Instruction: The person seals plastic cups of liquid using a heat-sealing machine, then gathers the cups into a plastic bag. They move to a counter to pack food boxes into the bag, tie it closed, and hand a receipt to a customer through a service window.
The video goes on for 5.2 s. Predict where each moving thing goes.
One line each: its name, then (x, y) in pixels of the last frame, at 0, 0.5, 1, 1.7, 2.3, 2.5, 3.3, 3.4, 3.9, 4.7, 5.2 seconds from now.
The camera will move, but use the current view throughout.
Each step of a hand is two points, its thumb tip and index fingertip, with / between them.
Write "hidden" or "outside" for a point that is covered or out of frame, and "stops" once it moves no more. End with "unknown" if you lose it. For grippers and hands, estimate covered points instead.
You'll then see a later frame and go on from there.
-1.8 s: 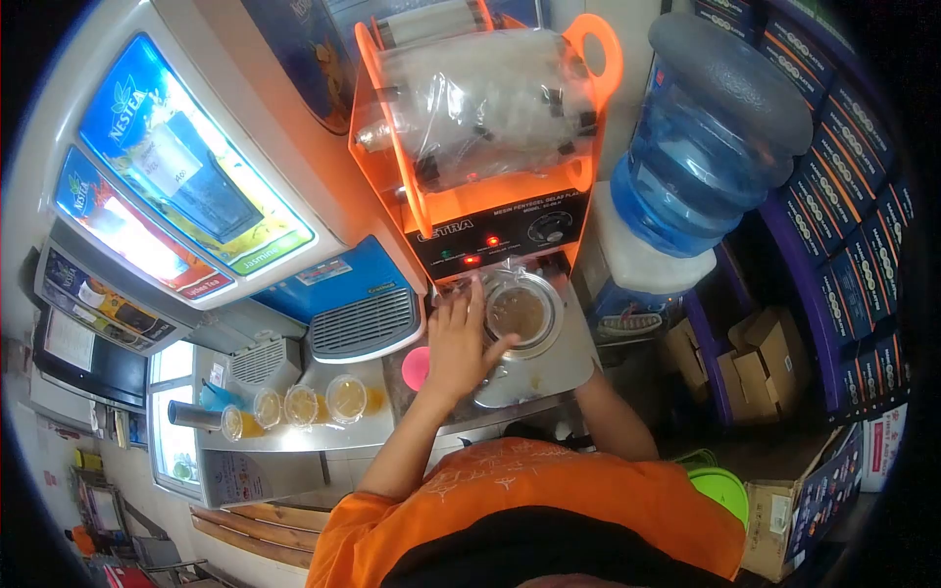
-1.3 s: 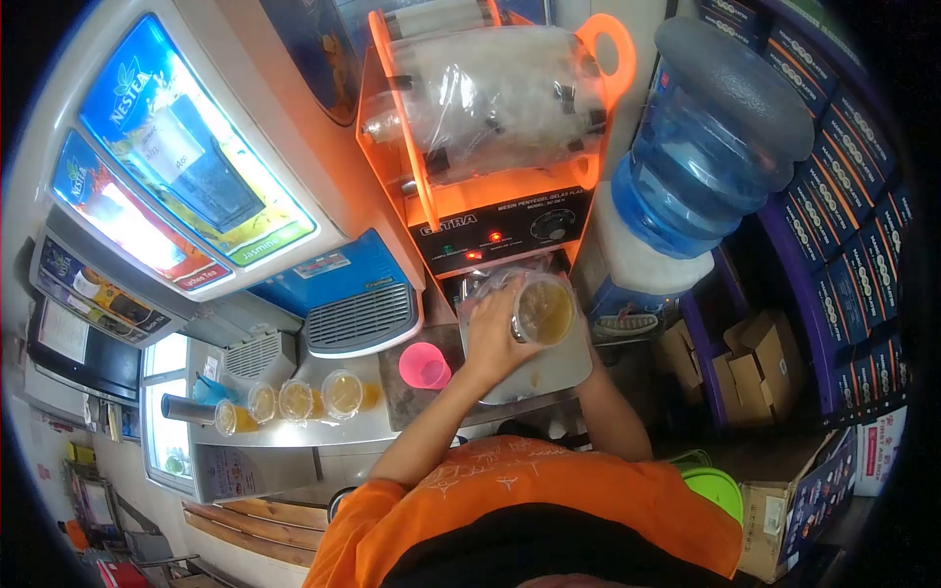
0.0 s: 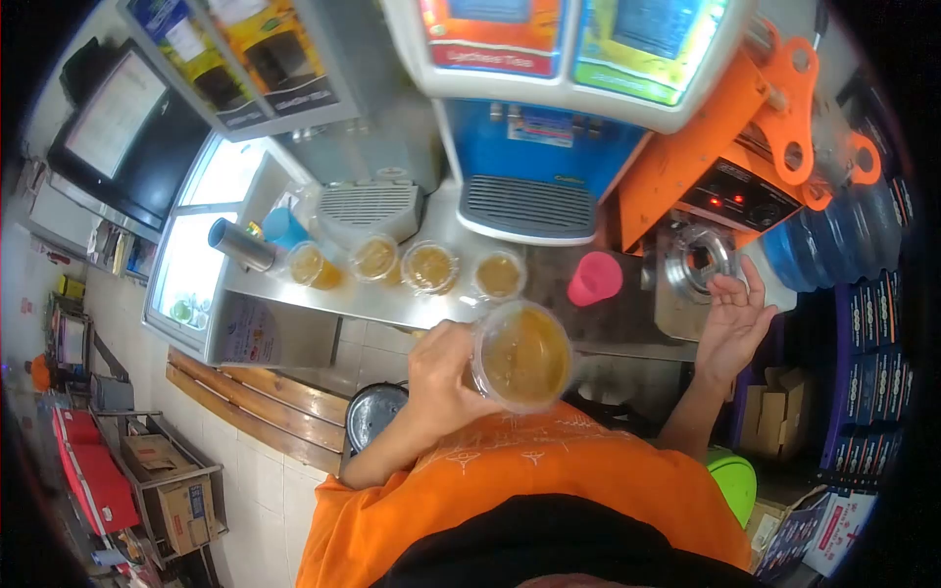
sealed plastic cup of tea: (522, 357) (342, 374) (355, 346) (332, 250) (327, 247) (327, 247) (368, 243) (369, 244) (373, 243) (331, 346) (330, 419)
sealed plastic cup of tea: (313, 268) (313, 268) (313, 268) (312, 268) (304, 312) (353, 340) (422, 255) stops
sealed plastic cup of tea: (376, 260) (376, 260) (376, 260) (376, 260) (376, 260) (376, 260) (373, 269) (374, 270) (376, 267) (380, 376) (377, 434)
sealed plastic cup of tea: (498, 275) (498, 275) (498, 275) (498, 275) (498, 275) (498, 275) (496, 274) (495, 273) (494, 273) (333, 447) (376, 502)
left hand: (520, 387)/(495, 328) (353, 364)/(325, 329) (359, 379)/(357, 327) (327, 284)/(279, 283) (305, 317)/(293, 302) (336, 355)/(353, 328) (387, 277)/(339, 228) (387, 280)/(346, 227) (394, 270)/(358, 236) (368, 374)/(340, 335) (377, 442)/(332, 397)
right hand: (776, 308)/(745, 259) (683, 317)/(623, 249) (369, 388)/(383, 314) (343, 258)/(334, 217) (341, 340)/(337, 280) (335, 375)/(341, 308) (414, 272)/(414, 211) (435, 279)/(448, 209) (480, 299)/(508, 240) (347, 475)/(319, 438) (437, 313)/(450, 242)

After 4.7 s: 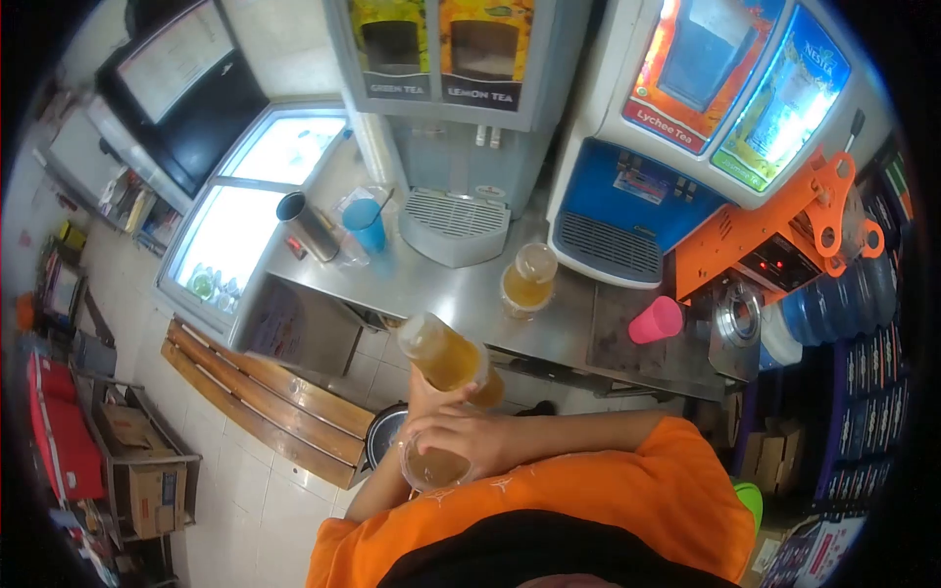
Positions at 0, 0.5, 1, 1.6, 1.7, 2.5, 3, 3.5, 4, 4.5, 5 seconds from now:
sealed plastic cup of tea: (437, 350) (437, 426) (439, 464) (442, 503) (434, 513) (433, 538) (411, 546) outside outside hidden hidden
sealed plastic cup of tea: (531, 273) (531, 273) (527, 275) (521, 256) (520, 253) (522, 254) (536, 256) (263, 536) outside hidden hidden
sealed plastic cup of tea: (479, 387) (481, 454) (490, 488) (500, 522) (491, 528) (485, 520) (459, 543) outside outside hidden hidden
sealed plastic cup of tea: (520, 301) (520, 301) (522, 309) (516, 293) (518, 289) (520, 284) (513, 298) (280, 546) outside hidden hidden
sealed plastic cup of tea: (437, 457) (470, 513) (493, 527) (517, 541) (509, 547) (500, 581) (488, 577) outside outside outside hidden
left hand: (475, 382)/(443, 341) (492, 451)/(437, 404) unknown
right hand: (452, 487)/(425, 447) (544, 331)/(567, 267) (518, 322)/(543, 263) (502, 287)/(534, 248) (500, 281)/(531, 247) (507, 287)/(535, 241) (507, 287)/(528, 243) (290, 550)/(271, 515) outside unknown

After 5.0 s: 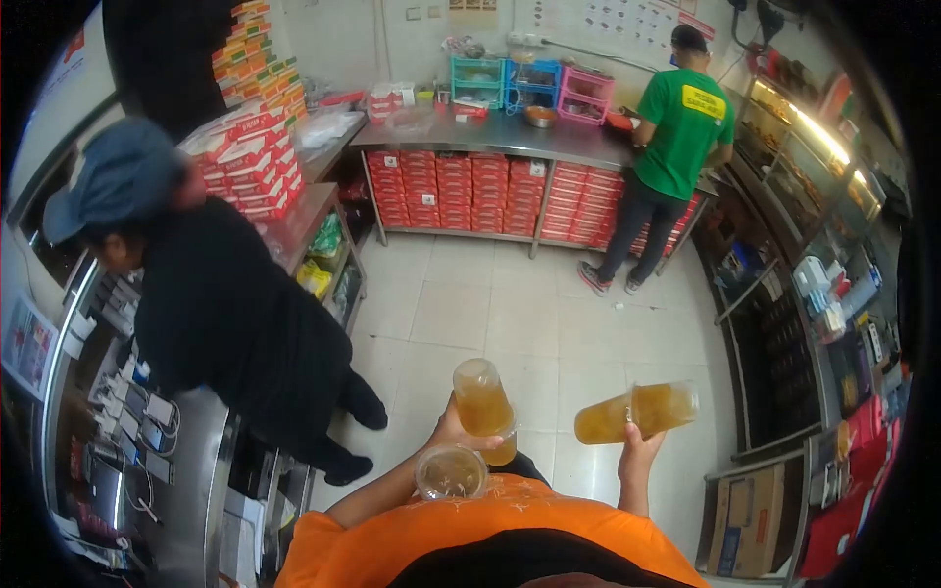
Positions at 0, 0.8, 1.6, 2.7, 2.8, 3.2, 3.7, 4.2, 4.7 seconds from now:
sealed plastic cup of tea: (481, 397) (440, 145) (430, 100) (432, 102) (424, 99) (401, 107) stops
sealed plastic cup of tea: (663, 406) (513, 129) (485, 108) (487, 104) (487, 104) (487, 104) (487, 104) (487, 104) hidden
sealed plastic cup of tea: (497, 444) (454, 157) (443, 107) (445, 106) (438, 102) hidden hidden hidden hidden
sealed plastic cup of tea: (603, 422) (492, 157) (482, 125) (482, 120) (482, 120) (482, 120) (482, 120) (482, 120) hidden
sealed plastic cup of tea: (451, 475) (431, 180) (429, 117) (444, 99) (450, 99) (462, 100) (438, 92) (433, 96) hidden
left hand: (504, 438)/(494, 393) (456, 153)/(445, 143) (444, 105)/(433, 102) (444, 102)/(432, 106) (439, 101)/(422, 101) (412, 110)/(397, 107) (408, 116)/(392, 111) (409, 120)/(406, 122) (423, 118)/(417, 118)
right hand: (627, 423)/(655, 399) (496, 142)/(516, 137) (478, 118)/(491, 112) (444, 96)/(437, 92) (450, 97)/(444, 90) (459, 101)/(459, 89) (436, 82)/(447, 84) (432, 83)/(430, 90) (415, 104)/(414, 105)

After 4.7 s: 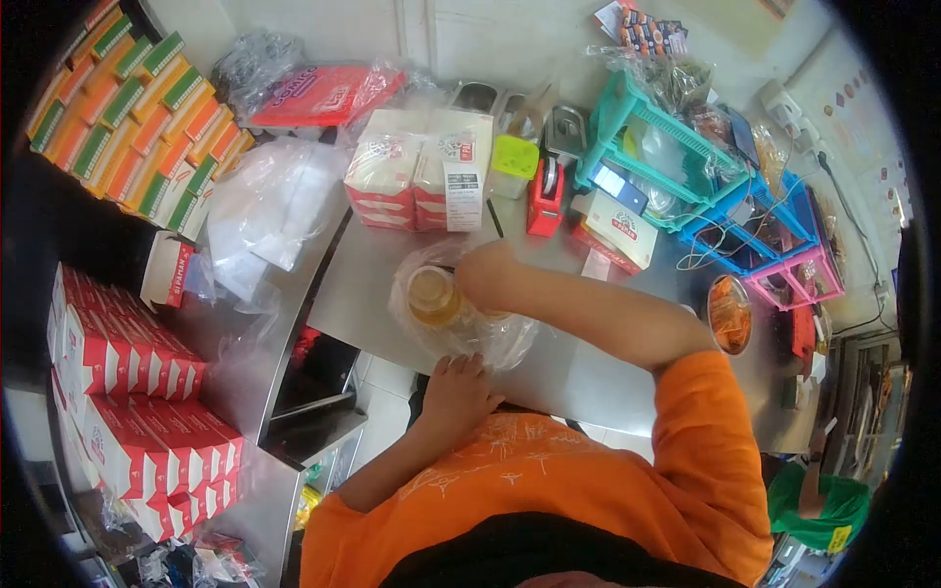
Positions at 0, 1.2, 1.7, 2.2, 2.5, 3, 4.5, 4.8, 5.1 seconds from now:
sealed plastic cup of tea: hidden (664, 322) (677, 329) (515, 346) (488, 350) (469, 345) hidden hidden hidden
sealed plastic cup of tea: hidden (635, 329) (627, 334) (465, 349) hidden hidden hidden hidden hidden
clear plastic bag: (465, 313) (468, 322) (465, 326) (452, 319) (453, 320) (451, 316) (465, 272) (475, 289) (493, 302)
left hand: (497, 400)/(481, 372) (455, 363)/(461, 372) (457, 372)/(465, 377) (456, 381)/(469, 384) (446, 390)/(458, 398) (377, 297)/(390, 309) (469, 348)/(482, 280) (483, 336)/(461, 258) (497, 316)/(490, 278)
right hand: (484, 300)/(482, 285) (632, 332)/(667, 317) (636, 341)/(670, 319) (470, 372)/(494, 338) (455, 360)/(498, 332) (464, 373)/(499, 330) (485, 317)/(490, 279) (471, 296)/(473, 276) (463, 328)/(460, 296)

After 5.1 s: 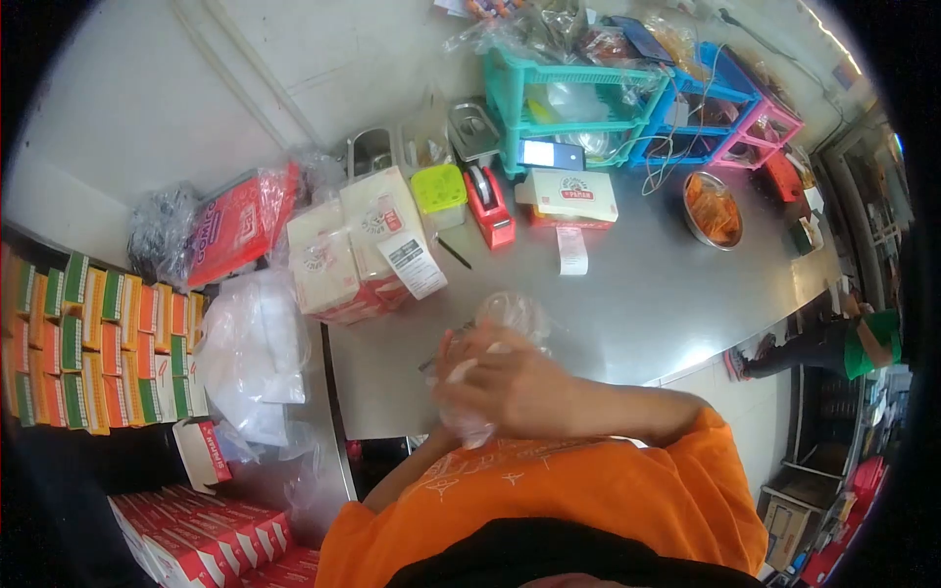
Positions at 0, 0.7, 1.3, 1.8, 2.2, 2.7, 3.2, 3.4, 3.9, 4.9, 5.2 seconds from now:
clear plastic bag: (496, 353) (497, 362) (486, 363) (541, 387) (566, 347) (476, 384) (475, 385) (484, 388) (471, 390) (448, 392) (460, 395)
thin clear plastic strip: hidden hidden hidden hidden (625, 392) hidden hidden hidden (471, 357) (464, 388) (481, 382)
left hand: (505, 358)/(481, 328) (527, 366)/(511, 322) (489, 343)/(479, 336) (726, 551)/(521, 529) (533, 256)/(480, 284) (445, 356)/(442, 345) (469, 367)/(459, 361) (496, 385)/(490, 381) (475, 398)/(481, 379) (468, 384)/(473, 371) (475, 397)/(480, 385)
right hand: (483, 420)/(464, 399) (493, 371)/(487, 353) (575, 274)/(558, 258) (542, 233)/(487, 253) (645, 309)/(602, 332) (520, 451)/(507, 443) (561, 325)/(564, 323) (558, 328)/(564, 326) (513, 351)/(502, 342) (470, 407)/(475, 402) (492, 384)/(495, 381)

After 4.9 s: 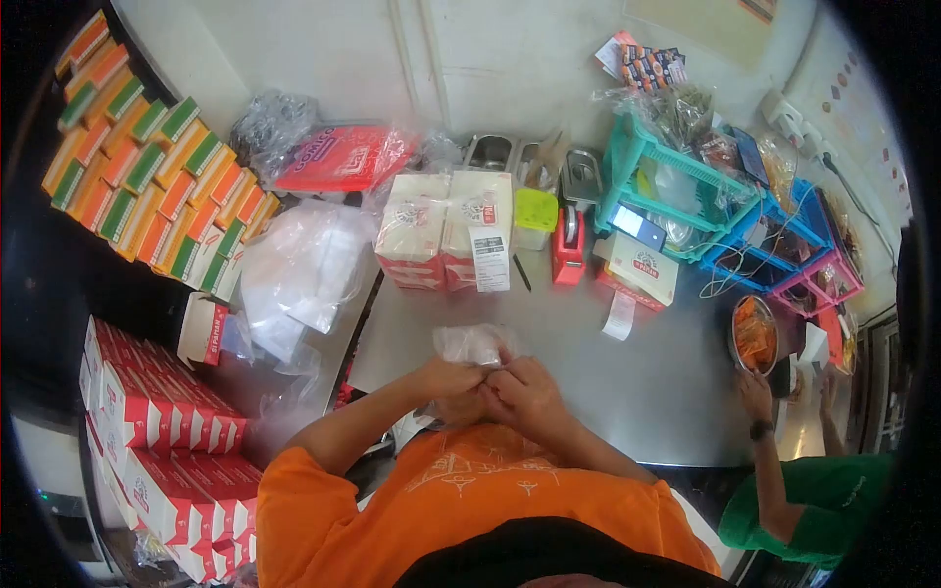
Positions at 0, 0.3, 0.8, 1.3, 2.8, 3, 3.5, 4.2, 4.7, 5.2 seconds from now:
clear plastic bag: (473, 370) (482, 376) (480, 377) (480, 374) (482, 380) (476, 377) (484, 372) (517, 384) (500, 379) (450, 343)
thin clear plastic strip: (488, 373) (506, 374) (511, 379) (508, 377) (499, 410) (503, 408) hidden hidden hidden (459, 367)
left hand: (491, 374)/(500, 367) (495, 385)/(503, 377) (494, 376)/(501, 382) (503, 383)/(503, 386) (486, 381)/(487, 359) (469, 355)/(475, 345) (502, 388)/(504, 369) (515, 400)/(514, 373) (495, 392)/(502, 363) (472, 210)/(471, 198)
right hand: (488, 389)/(495, 385) (514, 380)/(518, 378) (528, 370)/(521, 370) (528, 377)/(517, 374) (507, 366)/(501, 354) (517, 363)/(505, 351) (499, 376)/(501, 369) (527, 383)/(526, 363) (523, 382)/(511, 367) (507, 345)/(493, 338)

